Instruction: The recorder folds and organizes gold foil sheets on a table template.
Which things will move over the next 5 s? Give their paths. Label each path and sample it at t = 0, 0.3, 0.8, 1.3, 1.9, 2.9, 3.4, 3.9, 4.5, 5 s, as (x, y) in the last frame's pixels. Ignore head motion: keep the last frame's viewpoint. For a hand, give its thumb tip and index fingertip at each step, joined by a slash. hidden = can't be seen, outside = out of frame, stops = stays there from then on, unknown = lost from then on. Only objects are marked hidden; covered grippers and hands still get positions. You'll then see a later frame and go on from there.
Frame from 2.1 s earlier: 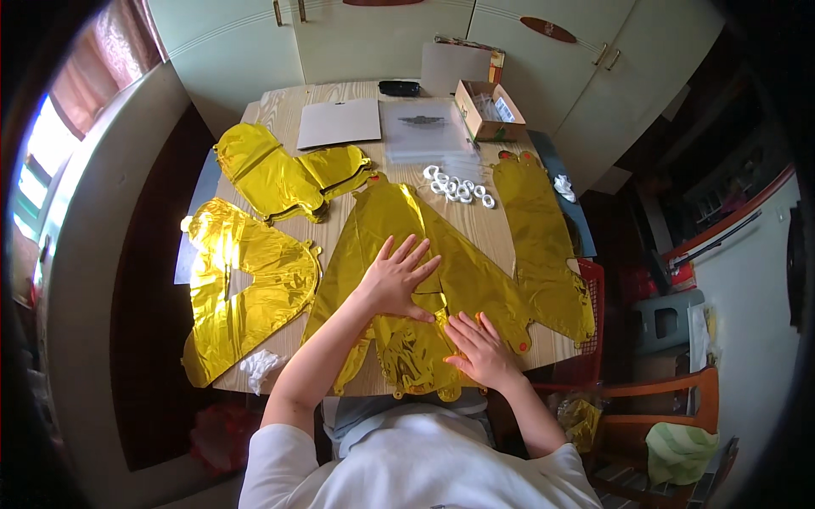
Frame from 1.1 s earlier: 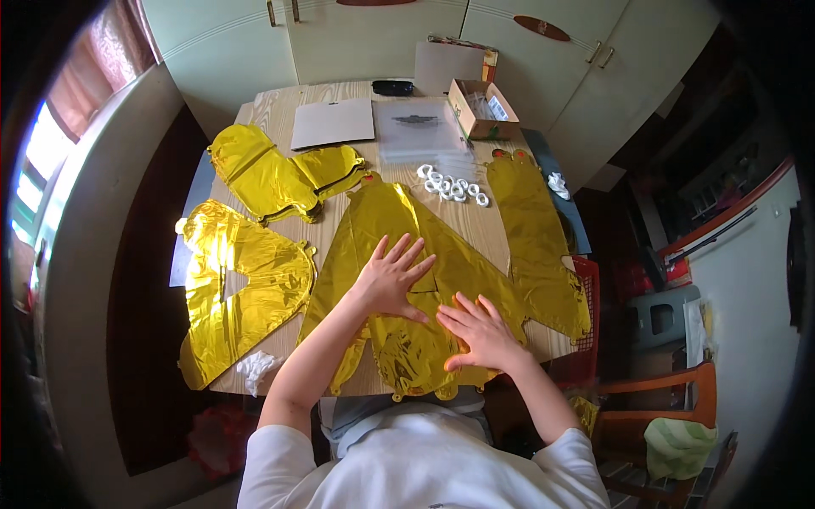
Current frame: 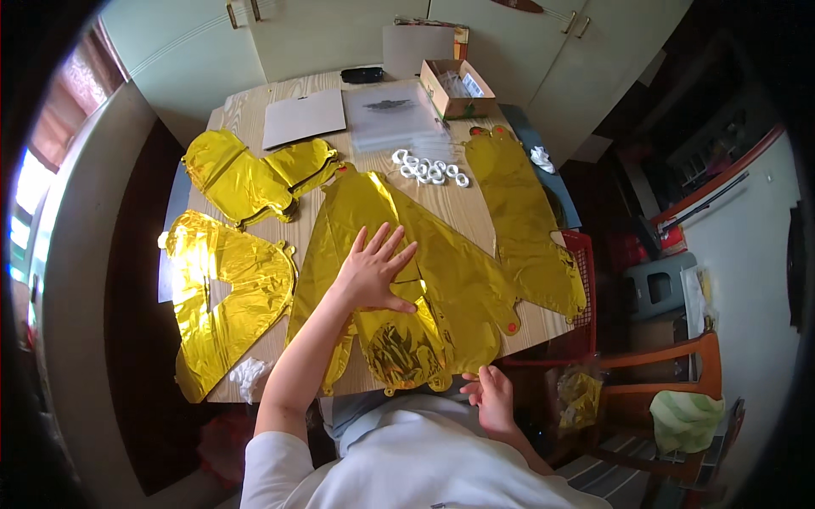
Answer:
right hand: (481, 366)/(476, 371) (458, 366)/(461, 363) (441, 374)/(439, 363) (435, 361)/(433, 334) (436, 352)/(429, 320) (440, 372)/(431, 312) (451, 371)/(443, 361) (453, 378)/(449, 363) (432, 311)/(430, 276) (468, 270)/(485, 246)

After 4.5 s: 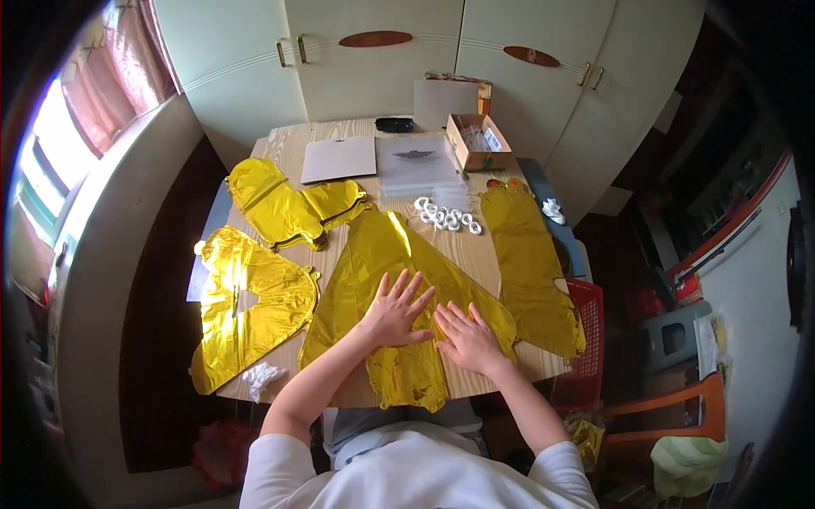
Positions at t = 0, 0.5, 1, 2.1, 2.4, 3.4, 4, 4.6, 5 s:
right hand: (437, 345)/(439, 312) (474, 310)/(491, 289) (479, 315)/(495, 300) (388, 346)/(391, 335) (448, 325)/(435, 314) (448, 339)/(439, 332) (440, 340)/(443, 338) (442, 339)/(446, 343) (449, 331)/(434, 317)

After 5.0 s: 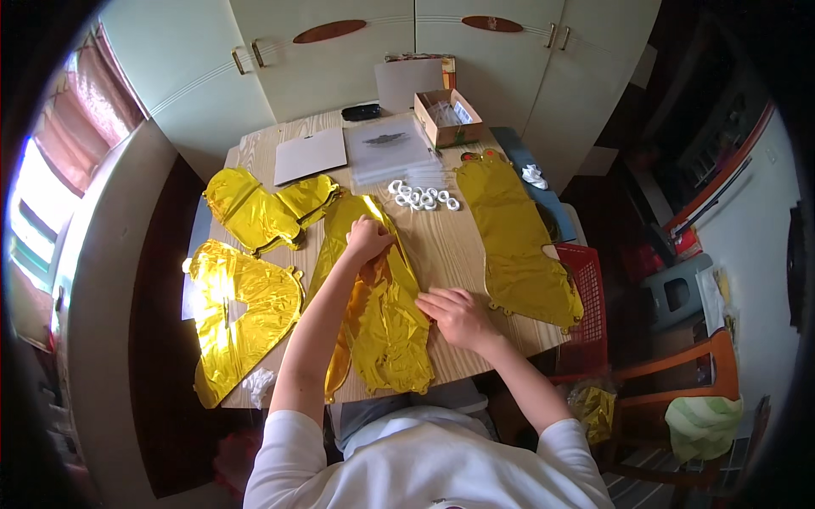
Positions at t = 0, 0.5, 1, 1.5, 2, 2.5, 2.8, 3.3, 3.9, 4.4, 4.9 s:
left hand: (395, 239)/(386, 237) (393, 239)/(384, 237) (394, 240)/(385, 239) (394, 240)/(385, 237) (391, 237)/(382, 225) (423, 316)/(425, 290) (414, 287)/(415, 266) (419, 322)/(423, 300) (415, 296)/(410, 294) (412, 262)/(400, 249) (414, 266)/(396, 233)
right hand: (438, 313)/(420, 301) (439, 314)/(423, 302) (438, 317)/(424, 309) (436, 320)/(427, 318) stops

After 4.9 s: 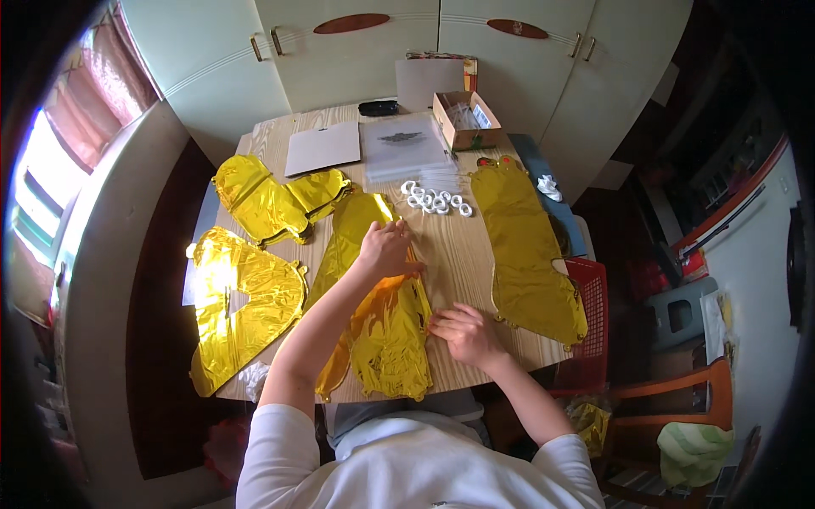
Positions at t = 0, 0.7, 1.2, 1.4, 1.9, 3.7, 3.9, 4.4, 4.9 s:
left hand: (421, 270)/(406, 235) (415, 280)/(401, 215) (415, 282)/(402, 213) (414, 282)/(401, 211) (412, 253)/(392, 195) (372, 332)/(365, 301) (373, 332)/(367, 301) (375, 333)/(370, 302) (371, 318)/(365, 289)
right hand: (445, 331)/(433, 327) (446, 294)/(430, 291) (450, 317)/(430, 318) (456, 326)/(437, 326) (458, 329)/(439, 328) (418, 293)/(429, 258) (416, 298)/(428, 258) (414, 303)/(425, 259) (449, 399)/(444, 358)

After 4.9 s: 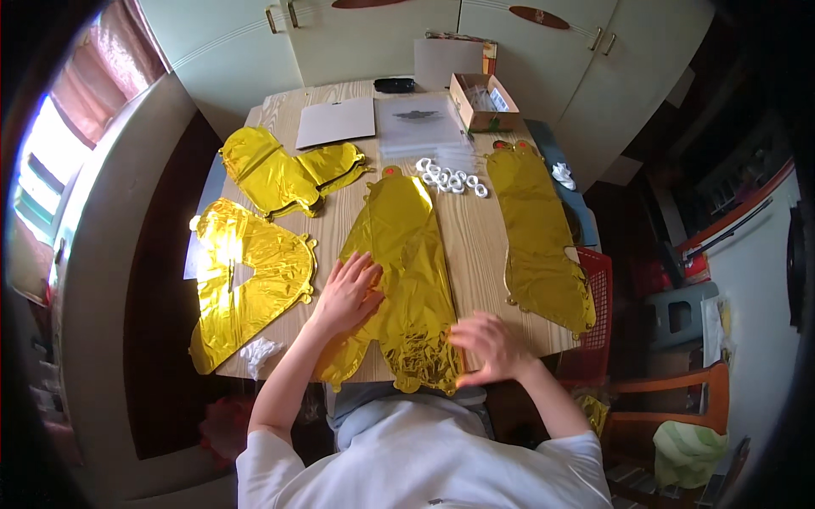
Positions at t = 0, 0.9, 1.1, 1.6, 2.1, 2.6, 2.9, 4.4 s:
left hand: (379, 295)/(374, 265) (379, 293)/(378, 265) (381, 297)/(378, 267) (382, 298)/(380, 267) (372, 297)/(360, 264) (329, 350)/(305, 340) (331, 340)/(326, 339) (438, 355)/(435, 352)
right hand: (457, 381)/(454, 339) (467, 378)/(462, 376) (466, 388)/(461, 372) (438, 283)/(439, 250) (435, 290)/(435, 253) unknown

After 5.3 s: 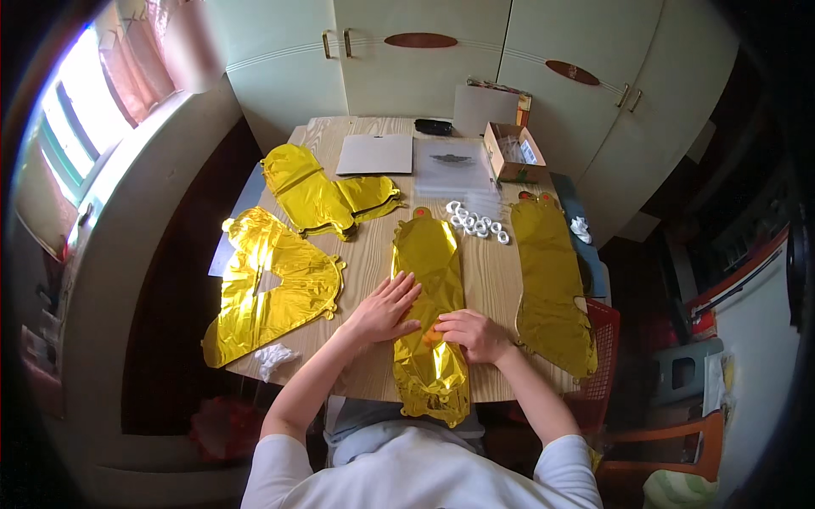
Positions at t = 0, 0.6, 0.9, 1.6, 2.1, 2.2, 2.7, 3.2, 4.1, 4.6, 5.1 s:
left hand: (419, 324)/(417, 283) (416, 326)/(416, 281) (415, 333)/(421, 286) (402, 361)/(412, 302) (403, 359)/(412, 298) (414, 349)/(419, 295) (413, 360)/(419, 299) (412, 353)/(405, 289) (409, 312)/(394, 249) stops
right hand: (449, 344)/(444, 336) (452, 339)/(447, 338) (452, 341)/(447, 337) (454, 343)/(440, 341) (453, 343)/(439, 341) (453, 344)/(438, 340) (454, 345)/(438, 341) (457, 341)/(438, 341) (435, 333)/(419, 324) (403, 362)/(393, 347) (402, 382)/(390, 363)

